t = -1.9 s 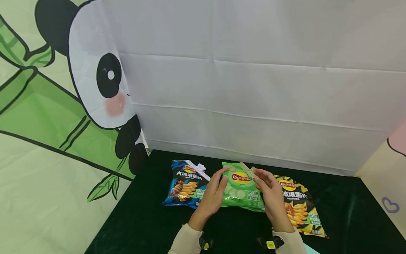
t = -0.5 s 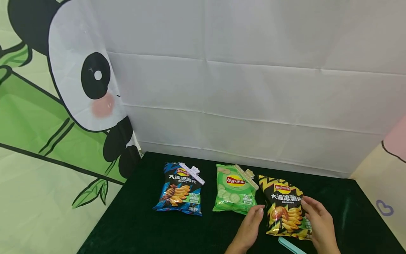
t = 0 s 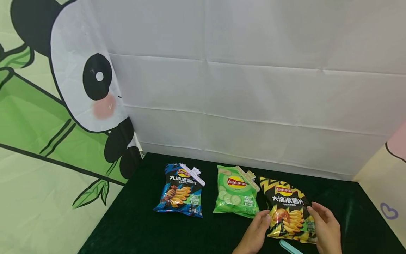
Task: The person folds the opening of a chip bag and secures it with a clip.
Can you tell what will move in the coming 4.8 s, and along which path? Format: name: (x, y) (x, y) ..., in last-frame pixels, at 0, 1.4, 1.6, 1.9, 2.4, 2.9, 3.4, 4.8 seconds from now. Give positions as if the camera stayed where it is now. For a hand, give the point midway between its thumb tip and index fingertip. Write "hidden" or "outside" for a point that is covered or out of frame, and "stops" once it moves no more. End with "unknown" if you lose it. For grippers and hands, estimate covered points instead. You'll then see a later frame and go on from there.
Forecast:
black and yellow chip bag: (287, 208) (287, 209) (287, 207) (288, 206) (287, 202) (282, 205) (265, 207) (228, 241)
left hand: (264, 212) (269, 221) (269, 220) (270, 220) (266, 217) (259, 216) (243, 215) (205, 232)
right hand: (306, 202) (306, 211) unknown

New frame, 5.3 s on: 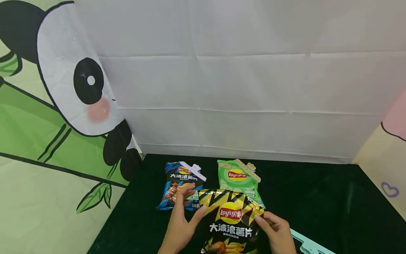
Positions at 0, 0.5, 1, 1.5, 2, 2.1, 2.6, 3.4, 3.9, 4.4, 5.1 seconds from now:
turquoise bag clip: (311, 246) (311, 246) (311, 246) (311, 246) (311, 246) (311, 246) (311, 246) (311, 246) (311, 246) (311, 246) (295, 241)
left hand: (199, 194) (226, 187) (228, 191) (229, 193) (229, 195) (229, 196) (234, 199) (231, 201) stops
right hand: (248, 212) (250, 212) (251, 213) (255, 210) (254, 215) (254, 216) (255, 218) (251, 216) (251, 213) (278, 223) (299, 247)

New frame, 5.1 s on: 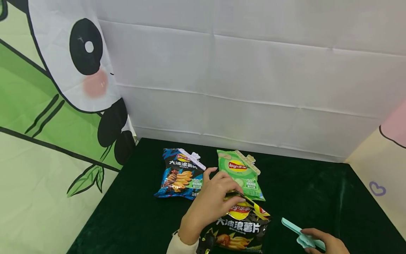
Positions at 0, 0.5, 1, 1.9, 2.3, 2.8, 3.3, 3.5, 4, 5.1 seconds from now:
turquoise bag clip: (305, 236) (305, 237) (306, 232) (306, 226) (300, 221) (289, 212) (274, 209) (268, 209) (261, 208) (257, 203)
left hand: (238, 196) (238, 197) (238, 196) (238, 196) (239, 196) (239, 197) (239, 197) (239, 196) (237, 192) (227, 182)
right hand: (295, 239) (298, 237) (306, 233) (302, 227) (299, 218) (291, 211) (280, 210) (273, 209) (264, 207) (257, 199)

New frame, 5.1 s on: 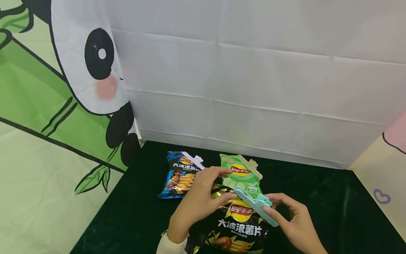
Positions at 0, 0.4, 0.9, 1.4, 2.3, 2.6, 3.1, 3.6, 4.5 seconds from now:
black and yellow chip bag: (239, 225) (239, 224) (236, 224) (236, 223) (252, 207) (265, 197) (285, 186) (295, 179) (296, 188)
turquoise bag clip: (258, 205) (258, 206) (253, 204) (252, 202) (263, 181) (277, 172) (296, 164) (305, 158) (301, 173)
left hand: (229, 183) (209, 203) (217, 225) (218, 225) (229, 214) (242, 204) (259, 191) (271, 183) (280, 191)
right hand: (258, 201) (257, 199) (254, 211) (246, 230) (261, 214) (275, 206) (294, 195) (306, 186) (307, 189)

